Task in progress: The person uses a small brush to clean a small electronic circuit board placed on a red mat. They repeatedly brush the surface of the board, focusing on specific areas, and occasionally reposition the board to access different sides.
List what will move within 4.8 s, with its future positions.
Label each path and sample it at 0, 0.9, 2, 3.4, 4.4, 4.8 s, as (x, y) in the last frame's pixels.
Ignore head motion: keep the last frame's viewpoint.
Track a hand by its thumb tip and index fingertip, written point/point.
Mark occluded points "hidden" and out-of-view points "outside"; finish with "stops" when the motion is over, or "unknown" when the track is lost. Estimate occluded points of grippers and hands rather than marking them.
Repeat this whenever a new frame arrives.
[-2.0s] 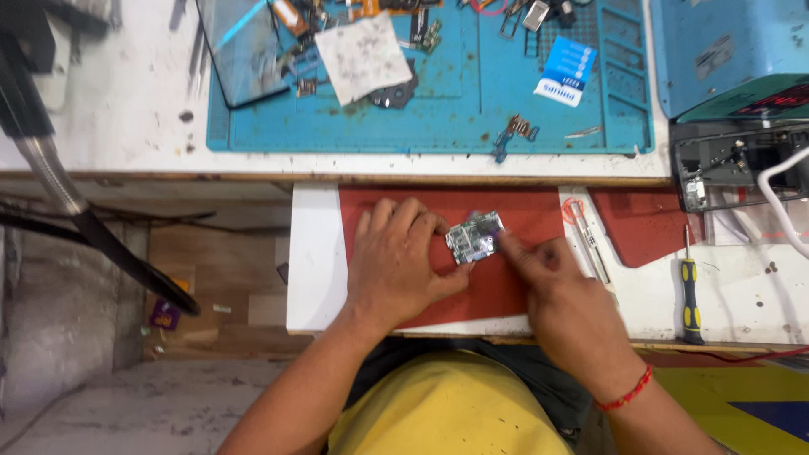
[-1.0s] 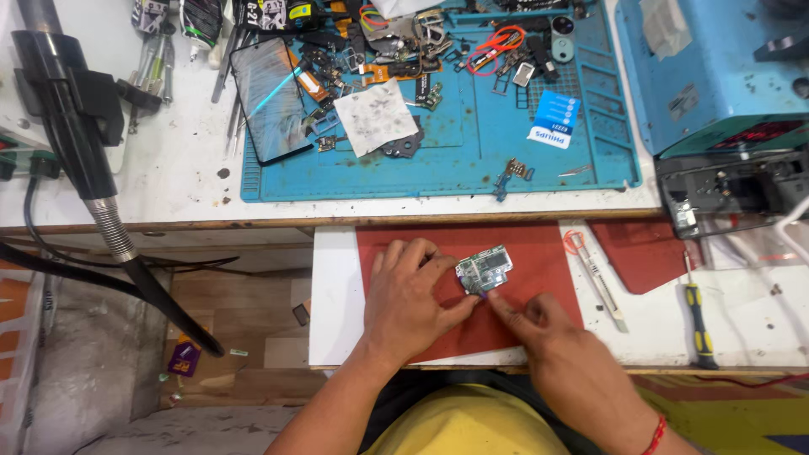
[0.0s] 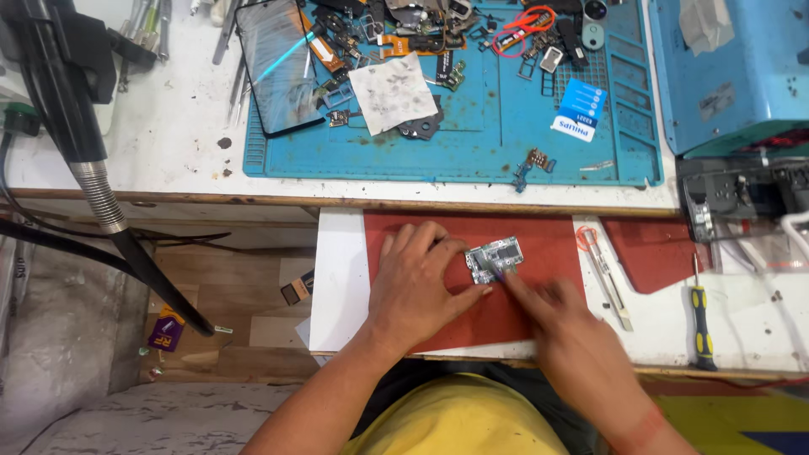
small purple toothbrush: (497, 269) (496, 281) (499, 277) (506, 288) (508, 255) (505, 271)
right hand: (538, 323)/(508, 268) (551, 327)/(506, 272) (545, 327)/(509, 272) (561, 344)/(517, 280) (549, 309)/(521, 257) (552, 321)/(509, 264)

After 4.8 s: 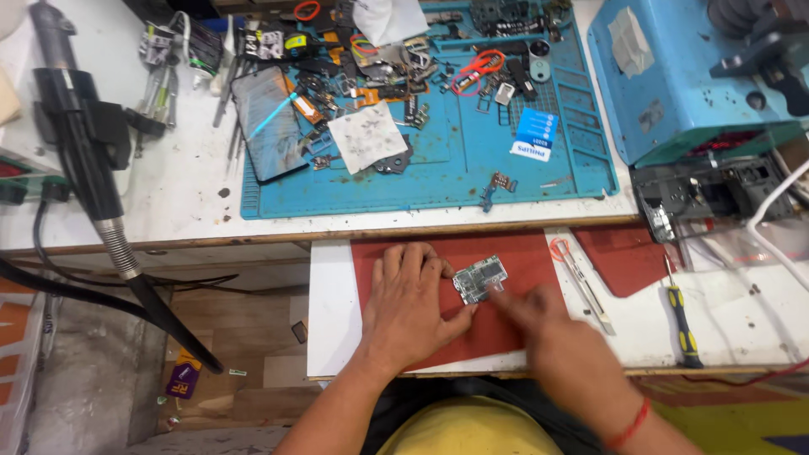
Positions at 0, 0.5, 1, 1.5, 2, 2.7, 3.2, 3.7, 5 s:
small purple toothbrush: (488, 289) (487, 287) (492, 273) (494, 269) (486, 286) (503, 268) (489, 289) (479, 294) (487, 297)
right hand: (536, 334)/(491, 283) (535, 331)/(499, 288) (539, 317)/(502, 279) (541, 313)/(507, 270) (534, 330)/(498, 288) (550, 317)/(518, 268) (542, 338)/(497, 285) (528, 338)/(487, 294) (547, 341)/(497, 289)

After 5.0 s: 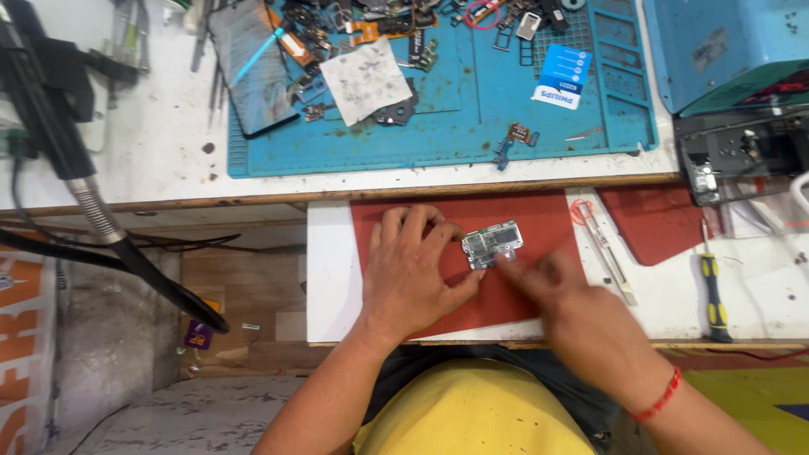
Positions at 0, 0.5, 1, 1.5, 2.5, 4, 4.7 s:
small purple toothbrush: (492, 259) (481, 264) (505, 275) (469, 253) (490, 259) (504, 226) (495, 235)
right hand: (555, 305)/(502, 251) (541, 309)/(488, 259) (564, 323)/(511, 265) (534, 299)/(483, 249) (543, 310)/(499, 256) (553, 274)/(518, 224) (541, 276)/(506, 235)

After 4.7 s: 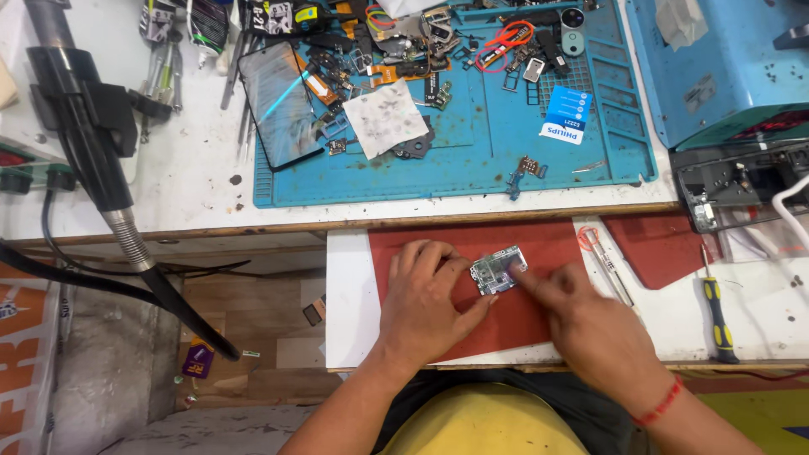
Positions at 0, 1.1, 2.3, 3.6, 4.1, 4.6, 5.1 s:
small purple toothbrush: (507, 267) (489, 287) (513, 266) (526, 284) (525, 270) (533, 258) (514, 260)
right hand: (552, 307)/(517, 266) (551, 331)/(495, 280) (567, 318)/(523, 266) (568, 330)/(531, 274) (568, 318)/(533, 264) (578, 308)/(547, 259) (564, 308)/(528, 261)

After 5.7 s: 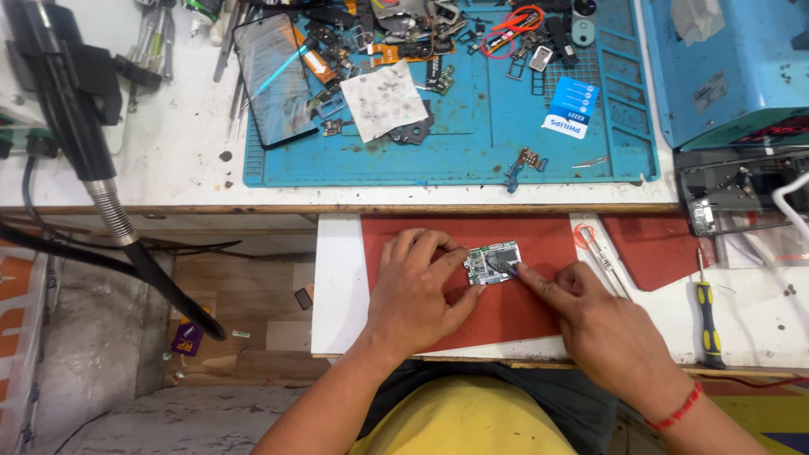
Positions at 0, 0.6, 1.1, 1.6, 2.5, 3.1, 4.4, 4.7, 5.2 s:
small green circuit board: (492, 263) (494, 261) (479, 240) (484, 253) (457, 253) (468, 262) (471, 262) (471, 262) (473, 269)
small purple toothbrush: (511, 268) (518, 286) (520, 261) (507, 254) (506, 284) (491, 280) (460, 330) (464, 312) (452, 286)
left hand: (475, 292)/(464, 254) (479, 293)/(465, 252) (475, 284)/(463, 232) (478, 290)/(463, 236) (456, 292)/(429, 246) (461, 287)/(440, 251) (469, 315)/(480, 309) (446, 331)/(463, 311) (426, 324)/(444, 290)
right hand: (561, 311)/(520, 263) (576, 337)/(531, 276) (554, 317)/(532, 260) (547, 307)/(516, 250) (550, 331)/(513, 283) (543, 332)/(499, 275) (494, 305)/(484, 285) (513, 272)/(494, 265) (476, 295)/(491, 251)

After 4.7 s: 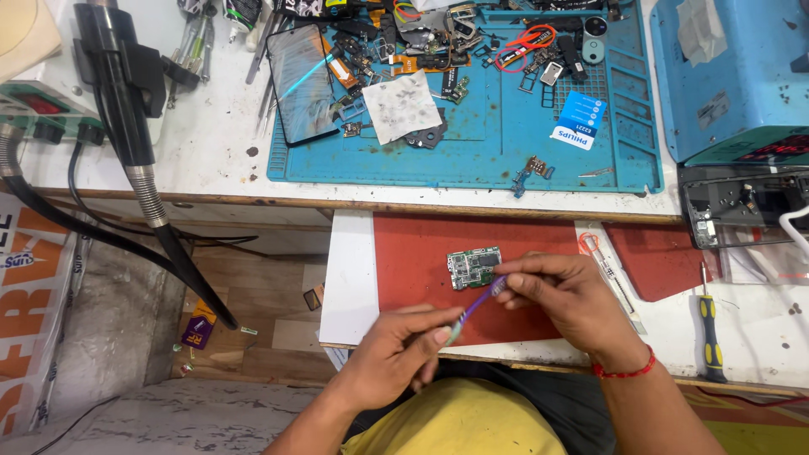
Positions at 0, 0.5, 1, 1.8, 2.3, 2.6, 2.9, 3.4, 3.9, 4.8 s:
small purple toothbrush: (465, 315) (454, 288) (457, 311) (460, 284) (449, 298) (464, 300) (466, 308) (479, 301) (450, 297) (439, 288)
left hand: (447, 332)/(465, 314) (427, 324)/(447, 292) (428, 339)/(447, 315) (433, 316)/(452, 291) (434, 326)/(441, 308) (439, 331)/(459, 302) (435, 351)/(455, 312) (451, 340)/(469, 305) (425, 336)/(438, 307) (416, 328)/(426, 303)
right hand: (516, 278)/(497, 270) (478, 298)/(495, 256) (493, 304)/(497, 263) (504, 291)/(503, 258) (502, 290)/(504, 262) (504, 288)/(504, 259) (504, 286)/(508, 254) (505, 290)/(507, 248) (507, 290)/(501, 256) (477, 297)/(488, 257)

